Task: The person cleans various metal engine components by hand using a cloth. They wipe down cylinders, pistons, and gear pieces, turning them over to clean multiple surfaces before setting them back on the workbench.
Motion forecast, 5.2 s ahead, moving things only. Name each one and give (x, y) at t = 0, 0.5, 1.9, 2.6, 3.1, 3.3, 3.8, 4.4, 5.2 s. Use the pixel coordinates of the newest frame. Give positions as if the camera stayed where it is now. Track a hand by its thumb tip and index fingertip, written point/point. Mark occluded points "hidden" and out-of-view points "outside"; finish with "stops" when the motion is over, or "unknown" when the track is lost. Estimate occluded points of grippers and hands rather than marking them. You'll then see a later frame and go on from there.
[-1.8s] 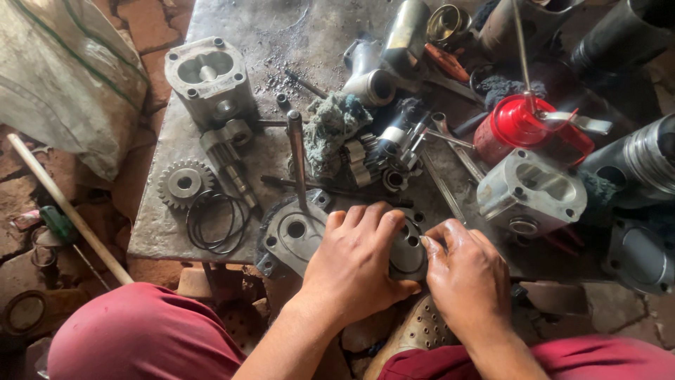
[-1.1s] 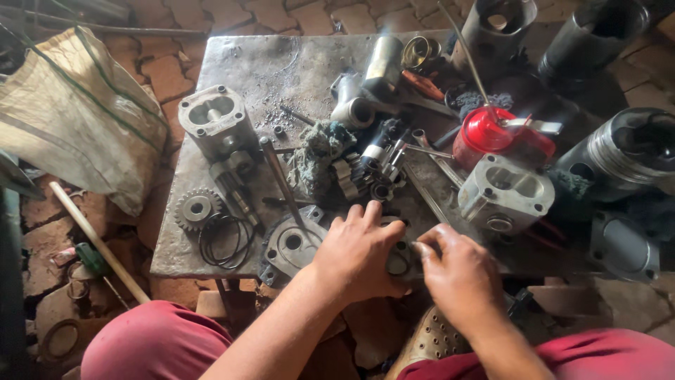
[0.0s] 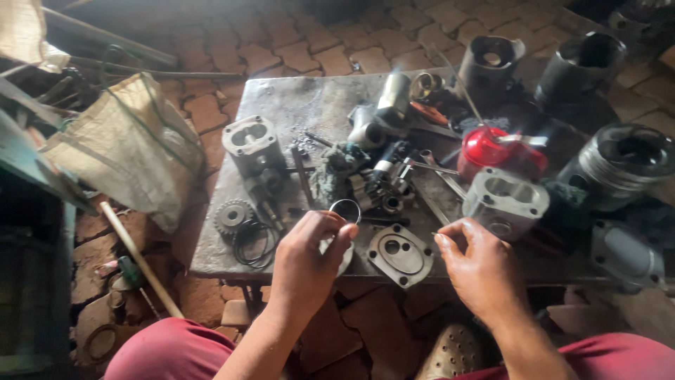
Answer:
grey-blue cleaning rag: (335, 171) (335, 171) (335, 149) (393, 257) (383, 314) (333, 340) (321, 343) (317, 357) (323, 313)
oval metal cover plate with two ports: (400, 255) (400, 255) (400, 255) (390, 263) (368, 299) (351, 317) (323, 322) (322, 329) (310, 322)
thin O-ring seal: (345, 213) (256, 257) hidden hidden hidden hidden hidden hidden hidden
left hand: (352, 230)/(341, 228) (274, 254)/(258, 252) (334, 296)/(333, 273) (363, 302)/(364, 283) (337, 298)/(385, 284) (305, 298)/(365, 277) (288, 310)/(340, 287) (288, 313)/(334, 290) (274, 308)/(318, 291)
right hand: (440, 238)/(446, 238) (424, 238)/(432, 237) (383, 139)/(374, 129) (384, 277)/(401, 235) (374, 333)/(383, 281) (361, 362)/(341, 337) (324, 371)/(312, 347) outside/(320, 368) (330, 375)/(339, 314)

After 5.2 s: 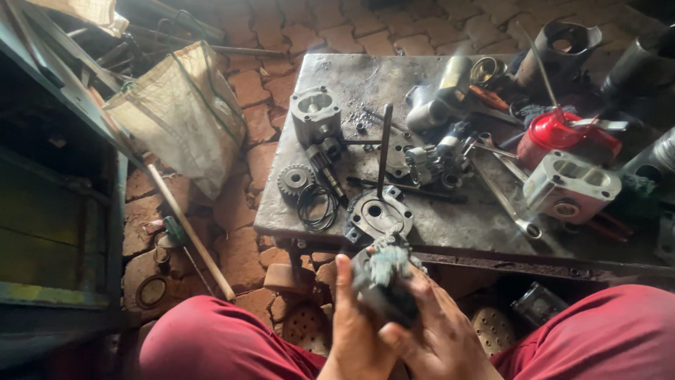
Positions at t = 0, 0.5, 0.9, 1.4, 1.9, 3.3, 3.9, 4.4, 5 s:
grey-blue cleaning rag: (388, 272) (435, 343) (409, 278) (458, 306) (470, 320) (366, 218) (377, 246) (375, 253) (389, 143)
oval metal cover plate with two ports: (374, 280) (401, 289) (393, 282) (408, 295) (462, 271) (474, 223) stops
flanged metal pump cover with one bore: (380, 217) (380, 217) (380, 217) (380, 217) (380, 217) (360, 217) (368, 222) (370, 226) (375, 219)
left hand: (339, 264)/(383, 252) (344, 269)/(406, 249) (367, 268)/(423, 252) (357, 270)/(416, 262) (425, 261)/(455, 269) (381, 247)/(337, 209) (370, 261)/(334, 217) (382, 262)/(335, 218) (372, 207)/(352, 176)
right hand: (393, 330)/(403, 275) (437, 274)/(430, 273) (409, 312)/(413, 289) (451, 271)/(449, 263) (485, 275)/(462, 277) (389, 243)/(373, 208) (396, 265)/(374, 251) (388, 249)/(386, 239) (396, 149)/(372, 135)

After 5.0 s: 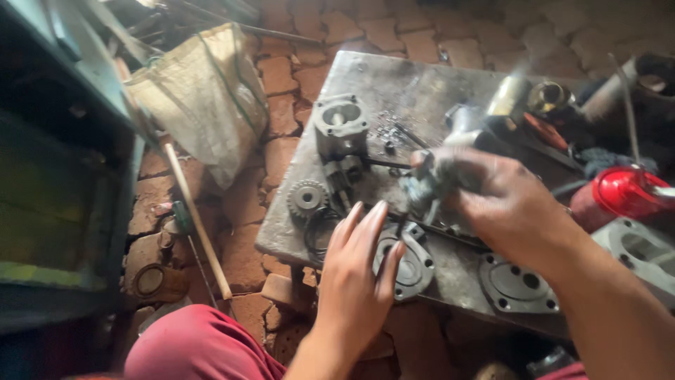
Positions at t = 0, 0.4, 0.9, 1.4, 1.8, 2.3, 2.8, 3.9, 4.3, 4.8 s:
grey-blue cleaning rag: (432, 182) (555, 138) (558, 154) (516, 180) (512, 177) (511, 178) (507, 174) (497, 180) (500, 181) (489, 187)
long dark bolt: (407, 211) (416, 197) (418, 186) (416, 190) (421, 188) (422, 191) (419, 187) (415, 192) stops
left hand: (398, 250)/(380, 210) (415, 206)/(420, 189) (435, 196)/(411, 179) (417, 189)/(412, 176) (423, 180)/(427, 165) (420, 178)/(425, 162) (421, 175)/(427, 154) (434, 168)/(439, 153) (446, 164)/(442, 146) (447, 160)/(413, 162)
right hand: (440, 190)/(413, 168) (550, 126)/(543, 109) (554, 147)/(545, 132) (515, 175)/(508, 158) (511, 173)/(506, 160) (503, 172)/(498, 156) (499, 173)/(497, 156) (496, 177)/(494, 160) (498, 183)/(495, 161) (492, 185)/(485, 164)

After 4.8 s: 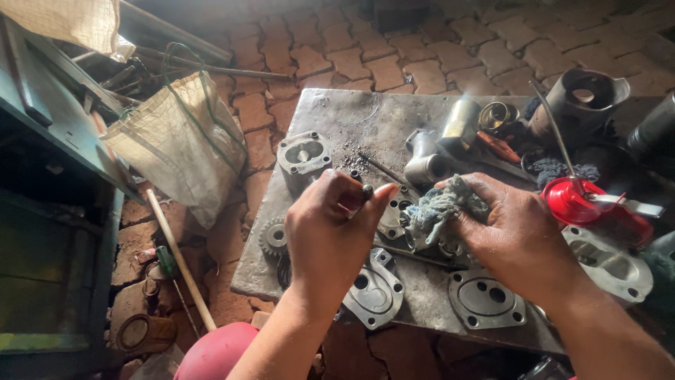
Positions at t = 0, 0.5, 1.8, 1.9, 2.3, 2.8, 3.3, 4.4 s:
grey-blue cleaning rag: (445, 209) (448, 205) (454, 209) (453, 208) (472, 210) (504, 205) (367, 252) (371, 302)
long dark bolt: (367, 224) (366, 225) (353, 210) (356, 191) (389, 176) (373, 164) (380, 173) (380, 173)
left hand: (396, 191)/(364, 197) (386, 197)/(376, 196) (368, 168)/(355, 165) (372, 153)/(363, 141) (407, 162)/(410, 149) (425, 168)/(431, 135) (368, 352)/(327, 295) (352, 320)/(336, 301)
right hand: (446, 208)/(439, 186) (444, 204)/(446, 186) (451, 209)/(447, 185) (452, 210)/(448, 186) (471, 214)/(460, 194) (504, 211)/(497, 180) (381, 264)/(375, 230) (397, 331)/(382, 315)

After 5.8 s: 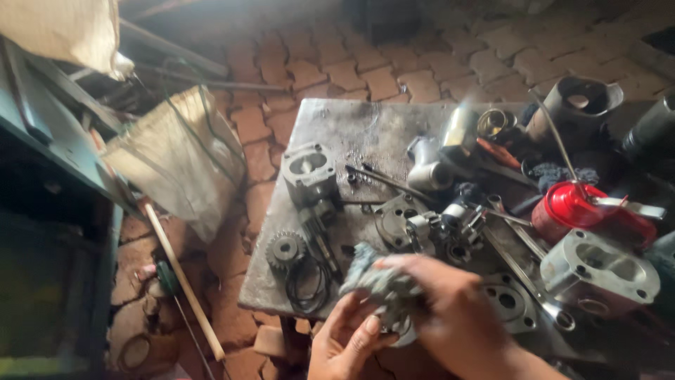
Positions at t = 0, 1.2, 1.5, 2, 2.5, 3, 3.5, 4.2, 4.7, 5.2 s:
grey-blue cleaning rag: (382, 283) (593, 153) (414, 188) (329, 205) stops
flanged metal pump cover with one bore: (390, 322) (388, 300) stops
steel pump gear with shaft: (436, 234) (436, 234) (436, 234) (436, 234) (439, 224) (430, 227) (423, 243) (429, 223) (438, 256) (443, 271)
steel pump gear with shaft: (445, 223) (445, 223) (445, 223) (445, 223) (442, 211) (428, 209) (422, 221) (424, 212) (414, 216) (406, 237)
figure-eight metal bushing block: (420, 234) (420, 234) (420, 234) (420, 234) (422, 225) (413, 222) (395, 215) (384, 209) (384, 217) (395, 238)
figure-eight metal bushing block: (456, 214) (456, 214) (457, 212) (459, 210) (461, 208) (460, 208) (453, 224) hidden hidden (431, 222)
left hand: (368, 324)/(362, 288) (288, 245)/(288, 208) (283, 214)/(280, 196) (261, 187)/(273, 180) (287, 213)/(290, 205) (437, 259)/(398, 198) (402, 223)/(405, 212) (388, 221)/(391, 201) (382, 223)/(389, 217) (423, 249)/(409, 225)
right hand: (405, 298)/(389, 256) (566, 153)/(554, 162) (407, 190)/(415, 179) (413, 178)/(422, 147) (462, 229)/(468, 195) (455, 211)/(453, 208) (415, 241)/(407, 210) (436, 234)/(428, 208) (452, 268)/(447, 239) (426, 236)/(410, 215)

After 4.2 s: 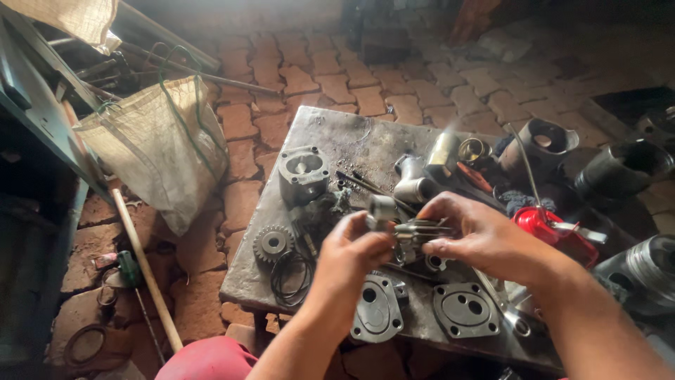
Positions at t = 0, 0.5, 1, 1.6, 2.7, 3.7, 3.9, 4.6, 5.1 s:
steel pump gear with shaft: (424, 234) (421, 269) (425, 282) stops
steel pump gear with shaft: (418, 225) (408, 229) (400, 247) (419, 232) (421, 238) (418, 244) (418, 241) (418, 244) (413, 237)
figure-eight metal bushing block: (382, 220) (379, 227) (391, 247) (402, 238) (408, 244) (398, 243) (397, 240) (375, 229) (387, 232)
figure-eight metal bushing block: hidden hidden (419, 236) (465, 254) hidden (466, 274) (466, 274) hidden hidden
left hand: (385, 231)/(386, 213) (378, 233)/(382, 228) (415, 259)/(404, 236) (408, 252)/(392, 233) (408, 257)/(391, 237) (400, 255)/(400, 238) (397, 251)/(397, 233) (377, 238)/(373, 224) (389, 232)/(386, 223)
right hand: (425, 247)/(418, 223) (431, 281)/(427, 255) (417, 248)/(401, 229) (460, 254)/(456, 236) (416, 255)/(416, 229) (416, 265)/(410, 242) (413, 260)/(407, 234) (424, 254)/(417, 239) (404, 256)/(397, 234)

